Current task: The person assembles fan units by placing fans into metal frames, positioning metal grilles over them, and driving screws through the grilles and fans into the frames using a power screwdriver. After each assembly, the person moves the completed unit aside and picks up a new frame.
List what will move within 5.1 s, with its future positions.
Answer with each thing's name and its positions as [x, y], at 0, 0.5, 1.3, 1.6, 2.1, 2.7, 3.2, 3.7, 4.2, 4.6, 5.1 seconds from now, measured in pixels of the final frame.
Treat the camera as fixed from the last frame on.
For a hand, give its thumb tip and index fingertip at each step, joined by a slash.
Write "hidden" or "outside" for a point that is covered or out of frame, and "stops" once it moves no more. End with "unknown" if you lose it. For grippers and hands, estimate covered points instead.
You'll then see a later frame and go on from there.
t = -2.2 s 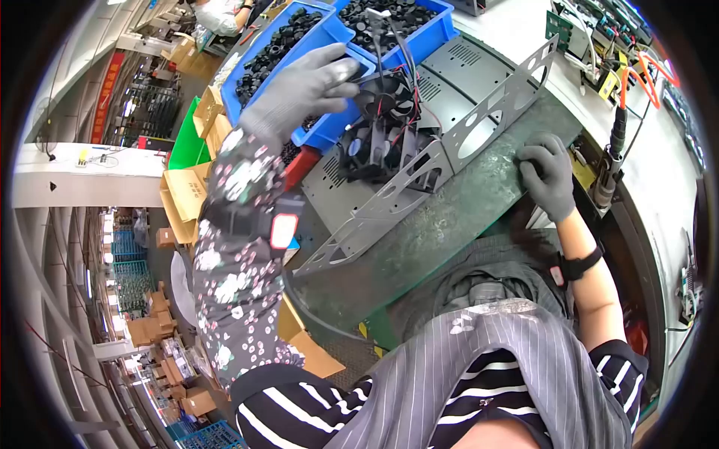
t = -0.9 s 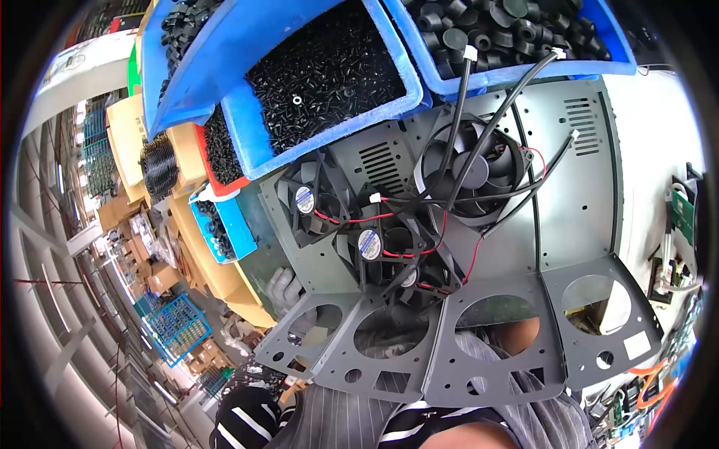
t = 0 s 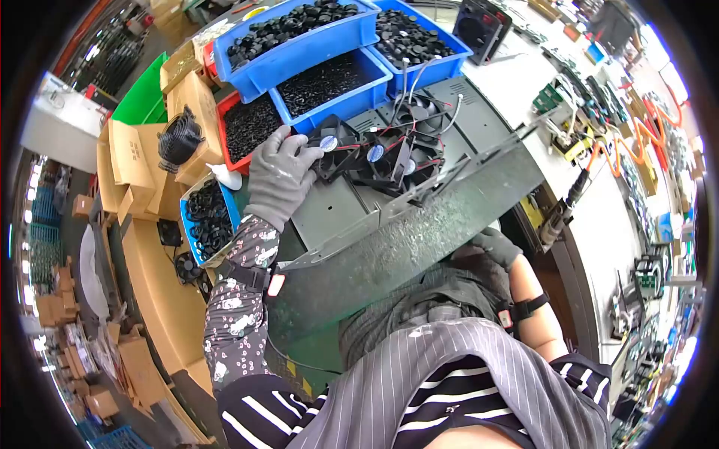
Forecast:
black cooling fan with cable: [329, 147] [318, 193] [333, 200] stops
black cooling fan with cable: [377, 155] [377, 155] [389, 159] [406, 136] [490, 128] stops
black cooling fan with cable: [419, 116] [419, 116] [419, 116] [419, 116] [419, 116] [411, 112] [505, 22] [481, 129] [441, 145] stops
left hand: [311, 172]/[317, 151] [315, 222]/[306, 210] [389, 181]/[394, 110] [435, 155]/[407, 93] [496, 84]/[466, 61] [403, 100]/[380, 99] [502, 19]/[506, 8] [488, 133]/[489, 121] [427, 154]/[428, 149] [413, 101]/[415, 95] [372, 91]/[358, 69]
right hand: [470, 236]/[466, 229] [513, 215]/[499, 210] [501, 200]/[498, 194] [501, 203]/[500, 195] [503, 214]/[506, 202] [498, 215]/[501, 201] [497, 216]/[501, 203] [495, 220]/[500, 206] stops

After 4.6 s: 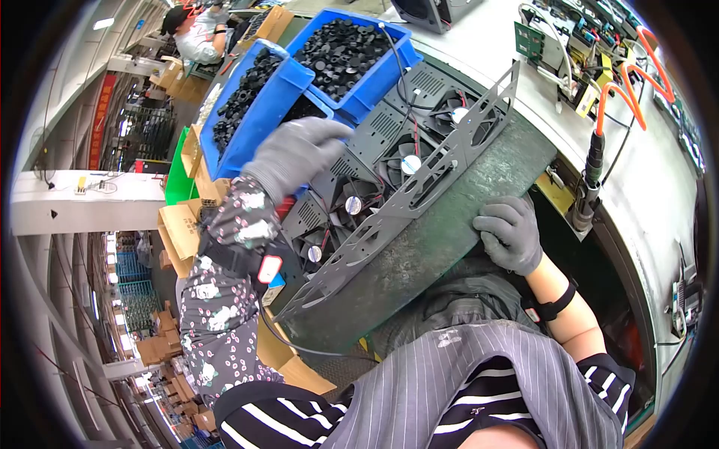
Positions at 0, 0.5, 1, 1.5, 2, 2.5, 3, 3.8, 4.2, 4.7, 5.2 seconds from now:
power screwdriver with orange coiled cord: [586, 193] [586, 193] [586, 193] [586, 193] [586, 193] [586, 193] [586, 193] [586, 193] [586, 193] [584, 202] [578, 206]
handful of small black screws: hidden hidden hidden hidden [281, 140] [267, 154] [257, 159] hidden hidden [408, 254] [403, 257]
left hand: [341, 147]/[346, 133] [329, 130]/[318, 107] [335, 138]/[322, 132] [330, 145]/[320, 142] [286, 134]/[292, 124] [270, 133]/[281, 128] [256, 141]/[266, 134] [384, 315]/[399, 310] [422, 243]/[425, 232] [408, 274]/[404, 252] [401, 274]/[398, 259]
right hand: [486, 232]/[483, 222] [483, 234]/[480, 223] [478, 232]/[474, 221] [480, 236]/[477, 225] [480, 232]/[475, 220] [476, 229]/[472, 219] [477, 228]/[472, 219] [476, 234]/[474, 224] [478, 240]/[478, 230] [585, 226]/[594, 209] [578, 203]/[569, 208]

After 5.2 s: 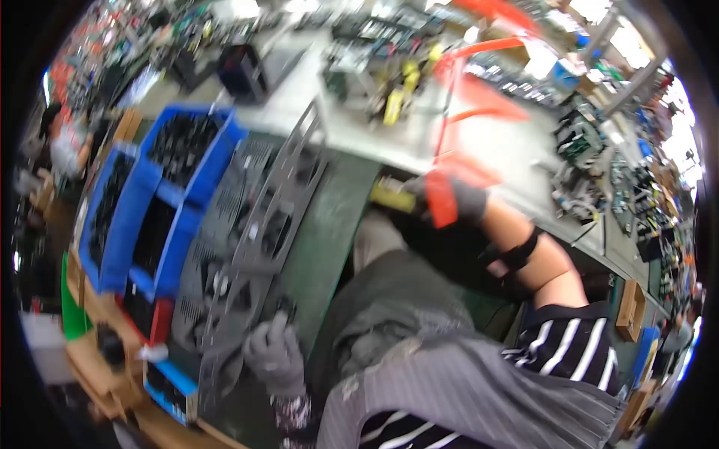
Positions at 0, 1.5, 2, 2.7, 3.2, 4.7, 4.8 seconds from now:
power screwdriver with orange coiled cord: [421, 196] [403, 286] [392, 318] [392, 311] [448, 246] [459, 217] [454, 217]
small black screw: hidden hidden [288, 304] [292, 297] hidden hidden [381, 149]
left hand: [289, 328]/[280, 316] [259, 340]/[267, 328] [258, 311]/[270, 300] [279, 293]/[287, 285] [410, 286]/[396, 259] [119, 364]/[110, 361] [113, 363]/[108, 364]
right hand: [411, 188]/[408, 198] [405, 310]/[378, 292] [414, 349]/[361, 313] [413, 339]/[365, 308] [470, 240]/[382, 214] [469, 240]/[423, 213] [465, 243]/[419, 216]

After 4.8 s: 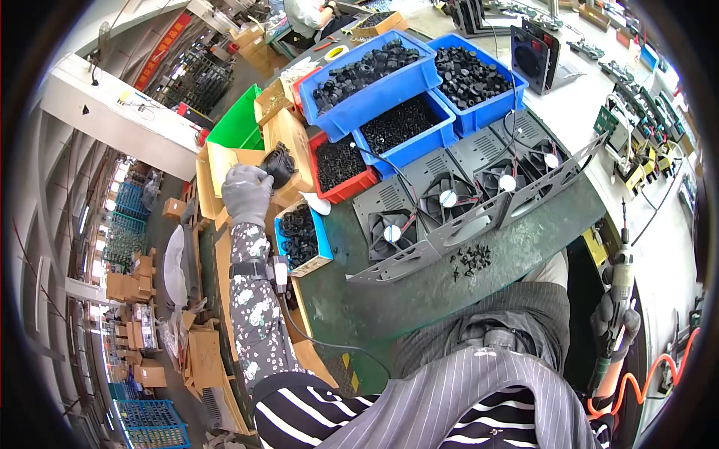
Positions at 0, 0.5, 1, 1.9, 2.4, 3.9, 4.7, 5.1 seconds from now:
black cooling fan with cable: [547, 161] [547, 161] [547, 161] [547, 161] [547, 161] [567, 157] [569, 163] [573, 167]
power screwdriver with orange coiled cord: [619, 294] [600, 301] [600, 326] [632, 255] [633, 228] [630, 221] [632, 218] [619, 251]
round black wire fan grille: hidden [257, 203] [513, 262] [562, 177] [576, 173] [585, 165] [580, 169] [579, 169]
small black screw: [624, 202] [592, 208] [570, 244] [600, 174] [597, 152] [594, 162] [593, 154] hidden
left hand: [270, 180]/[263, 177] [237, 187]/[248, 179] [543, 268]/[540, 261] [565, 205]/[580, 176] [583, 228]/[595, 195] [575, 149]/[578, 156] [575, 157]/[574, 160] [514, 105]/[516, 107]
right hand: [626, 312]/[611, 271] [608, 325]/[587, 281] [604, 363]/[586, 312] [637, 276]/[617, 246] [640, 243]/[619, 222] [641, 238]/[618, 225] [646, 229]/[618, 221] [625, 268]/[605, 247]

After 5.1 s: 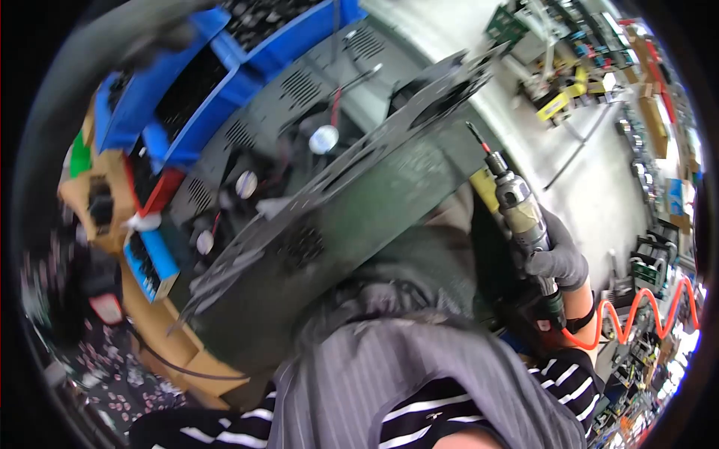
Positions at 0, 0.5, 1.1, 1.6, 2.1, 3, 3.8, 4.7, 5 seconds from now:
power screwdriver with orange coiled cord: [526, 227] [462, 271] [439, 303] [417, 331] [429, 338] [526, 126] [484, 105] [497, 115] [564, 239]
small black screw: hidden hidden hidden hidden [331, 279] hidden hidden outside outside
left hand: [206, 68]/[251, 50] [286, 288]/[280, 280] [312, 265]/[308, 255] [290, 272]/[290, 260] [308, 271]/[324, 267] [458, 172]/[450, 118] [434, 139]/[421, 128] [428, 149]/[400, 140] [438, 162]/[457, 109]
right hand: [531, 267]/[503, 209] [455, 298]/[448, 250] [433, 332]/[425, 284] [422, 377]/[397, 320] [434, 386]/[404, 324] [530, 177]/[476, 40] [468, 134]/[433, 39] [499, 151]/[451, 59] [569, 297]/[530, 205]

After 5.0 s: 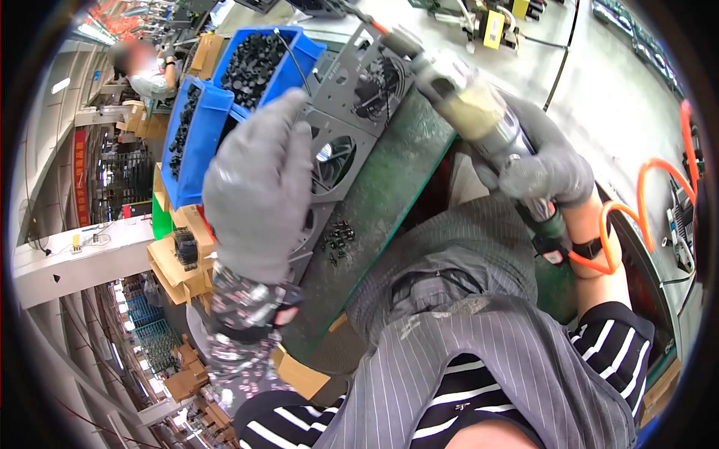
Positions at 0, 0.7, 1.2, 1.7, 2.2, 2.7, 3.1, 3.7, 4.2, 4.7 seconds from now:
black cooling fan with cable: [375, 88] [372, 88] [373, 90] [368, 100] hidden hidden hidden [373, 103] stops
power screwdriver with orange coiled cord: [485, 127] [466, 184] [462, 175] [457, 172] [453, 169] [458, 178] [462, 181] [473, 215] [466, 231] [425, 282]
small black screw: [267, 42] [357, 112] [353, 112] [340, 110] [343, 108] [339, 118] [339, 123] hidden hidden hidden
left hand: [308, 126]/[299, 95] [331, 95]/[324, 90] [326, 89]/[327, 99] [334, 91]/[332, 111] [329, 86]/[324, 104] [324, 87]/[318, 104] [326, 87]/[320, 105] [262, 158]/[271, 136] [356, 242]/[348, 235] [302, 246]/[319, 235]
right hand: [507, 179]/[451, 118] [465, 226]/[445, 168] [466, 218]/[441, 169] [467, 220]/[438, 158] [463, 217]/[440, 160] [451, 198]/[438, 165] [456, 190]/[442, 174] [467, 248]/[455, 201] [457, 259]/[457, 217] [436, 321]/[413, 269]

